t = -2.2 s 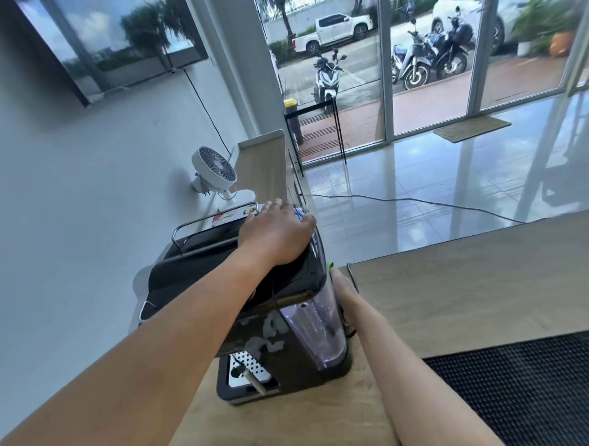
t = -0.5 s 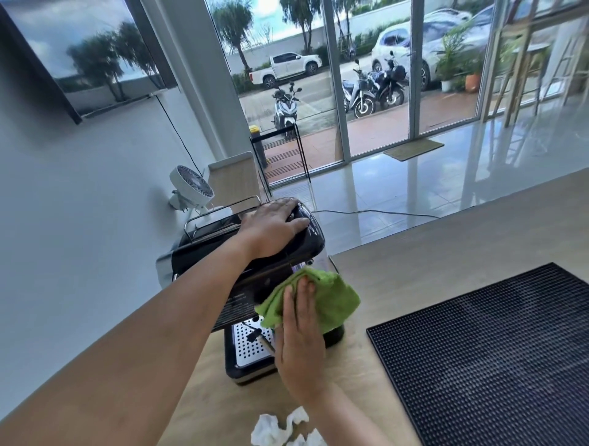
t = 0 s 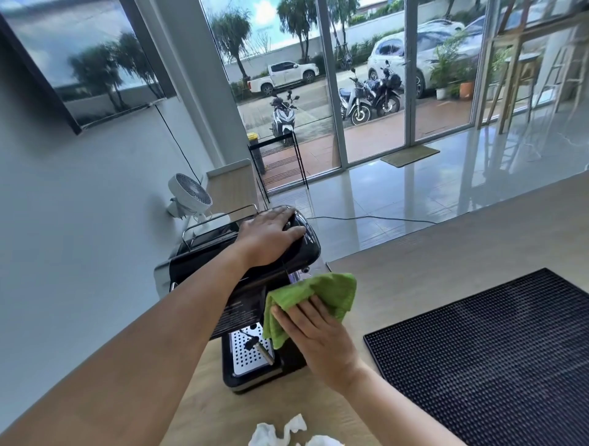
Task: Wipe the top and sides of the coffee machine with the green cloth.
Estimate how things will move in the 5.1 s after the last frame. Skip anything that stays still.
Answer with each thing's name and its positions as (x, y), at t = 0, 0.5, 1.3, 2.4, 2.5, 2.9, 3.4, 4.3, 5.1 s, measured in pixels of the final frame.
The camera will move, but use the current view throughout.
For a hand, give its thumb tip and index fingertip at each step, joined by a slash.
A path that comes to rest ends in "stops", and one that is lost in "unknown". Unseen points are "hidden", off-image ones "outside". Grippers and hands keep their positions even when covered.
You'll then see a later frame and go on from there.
green cloth: (311, 299) (305, 300) (323, 291) (328, 261) (330, 284) (314, 236) (304, 217) hidden (322, 247)
right hand: (300, 331)/(278, 299) (304, 326)/(283, 307) (312, 305)/(334, 277) (324, 256)/(305, 268) (329, 268)/(310, 278) (311, 237)/(293, 248) (303, 221)/(288, 228) (310, 258)/(298, 269) (320, 239)/(303, 246)

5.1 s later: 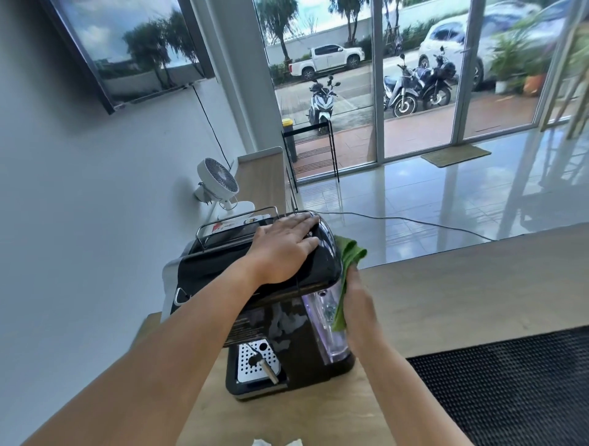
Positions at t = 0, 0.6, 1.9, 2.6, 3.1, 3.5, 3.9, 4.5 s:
black espresso machine: (269, 302) (269, 302) (269, 302) (269, 302) (268, 271) (264, 276) (268, 293) (276, 291)
green cloth: (346, 265) (339, 300) (310, 368) (316, 422) (200, 358) (230, 329) (289, 242) (313, 241)
left hand: (315, 234)/(318, 212) (318, 234)/(320, 211) (317, 235)/(317, 214) (268, 216)/(269, 191) (246, 217)/(248, 215) (234, 221)/(234, 223) (210, 234)/(208, 237) (211, 245)/(211, 252)
right hand: (344, 258)/(325, 259) (338, 298)/(346, 280) (318, 385)/(296, 369) (332, 389)/(301, 362) (215, 334)/(202, 312) (242, 306)/(233, 296) (295, 218)/(283, 226) (315, 224)/(307, 228)

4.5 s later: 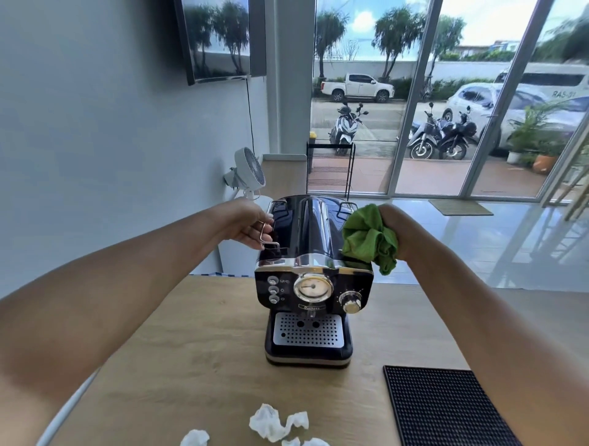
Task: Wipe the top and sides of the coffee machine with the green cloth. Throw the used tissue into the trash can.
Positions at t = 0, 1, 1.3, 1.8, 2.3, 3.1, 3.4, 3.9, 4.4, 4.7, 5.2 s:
green cloth: (370, 237) (459, 349) (455, 432) outside outside outside outside stops
crumpled white tissue: (195, 439) (195, 439) (195, 439) (195, 439) (195, 439) (195, 439) (195, 439) outside outside outside hidden
crumpled white tissue: (281, 427) (281, 427) (281, 427) (281, 427) (281, 427) (281, 427) (281, 427) (296, 439) (266, 414) outside outside
left hand: (271, 220)/(271, 226) (408, 328)/(411, 312) (441, 356)/(433, 366) (513, 426)/(498, 413) outside outside/(430, 443) (311, 444)/(291, 408) outside outside outside unknown
right hand: (367, 225)/(362, 226) (448, 302)/(445, 314) (444, 376)/(420, 380) outside/(496, 405) outside outside/(478, 426) outside/(353, 432) outside outside/(262, 436) outside outside

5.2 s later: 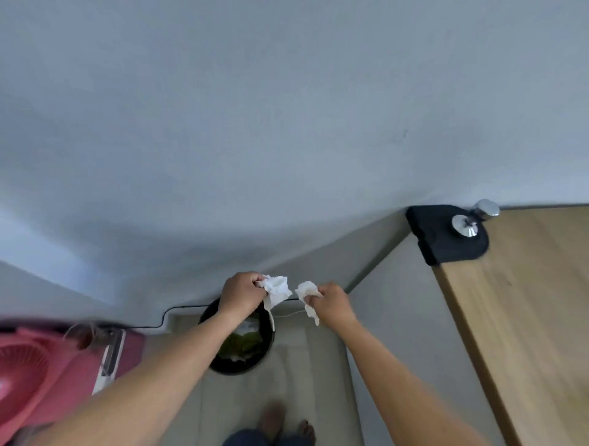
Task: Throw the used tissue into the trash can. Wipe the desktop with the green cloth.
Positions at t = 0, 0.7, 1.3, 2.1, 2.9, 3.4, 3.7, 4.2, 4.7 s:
green cloth: outside outside outside outside outside outside outside (581, 371) outside
crumpled white tissue: (275, 290) (224, 332) (233, 337) hidden hidden hidden hidden hidden hidden
crumpled white tissue: (308, 297) (236, 330) (240, 330) hidden hidden hidden hidden hidden hidden
left hand: (265, 288)/(271, 290) (222, 347)/(220, 334) (236, 311)/(246, 310) outside outside outside outside (550, 291)/(561, 273) (552, 289)/(563, 269)
right hand: (309, 298)/(316, 309) (238, 342)/(241, 331) (265, 317)/(258, 314) outside outside outside outside (534, 337)/(566, 331) outside

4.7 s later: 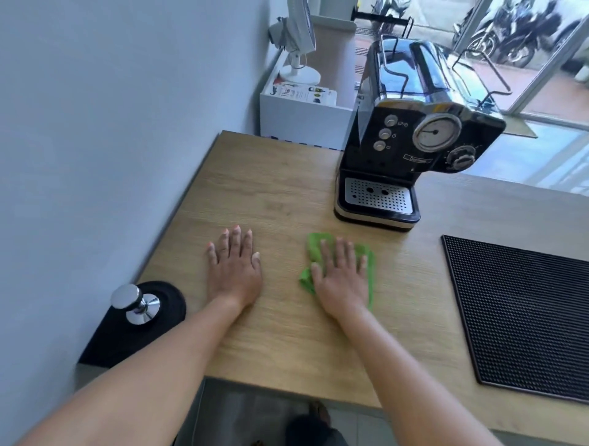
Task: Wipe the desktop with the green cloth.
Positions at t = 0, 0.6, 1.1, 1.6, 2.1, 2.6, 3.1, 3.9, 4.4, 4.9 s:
green cloth: (339, 269) (287, 255) (270, 206) (269, 176) (274, 210) (285, 307) (236, 342) (418, 333) (417, 339) (393, 328)
left hand: (255, 252)/(245, 228) (225, 234)/(205, 217) (207, 226)/(190, 207) (197, 227)/(179, 209) (192, 227)/(175, 214) (194, 222)/(176, 218) (203, 237)/(187, 233) (301, 252)/(286, 232) (306, 254)/(291, 231) (306, 251)/(292, 229)
right hand: (316, 261)/(327, 237) (266, 265)/(270, 237) (253, 215)/(257, 193) (254, 181)/(258, 163) (268, 226)/(258, 204) (281, 335)/(259, 308) (215, 364)/(198, 332) (392, 332)/(391, 298) (390, 348)/(393, 311) (368, 345)/(363, 307)

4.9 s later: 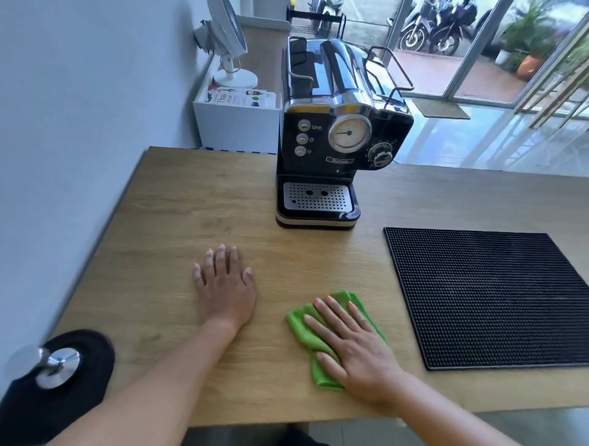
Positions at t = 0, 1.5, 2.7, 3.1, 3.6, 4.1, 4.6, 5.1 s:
green cloth: (333, 337) (332, 261) (315, 292) (227, 348) (205, 305) (187, 233) (233, 260) (243, 393)
left hand: (246, 267)/(231, 246) (197, 286)/(188, 262) (179, 322)/(172, 292) (149, 317)/(144, 288) (137, 313)/(124, 288) (135, 313)/(118, 287) (129, 318)/(107, 284) (141, 322)/(133, 286)
right hand: (318, 355)/(309, 316) (307, 256)/(321, 233) (293, 298)/(294, 267) (210, 374)/(192, 341) (182, 325)/(173, 293) (162, 239)/(169, 216) (209, 267)/(215, 241) (229, 420)/(206, 387)

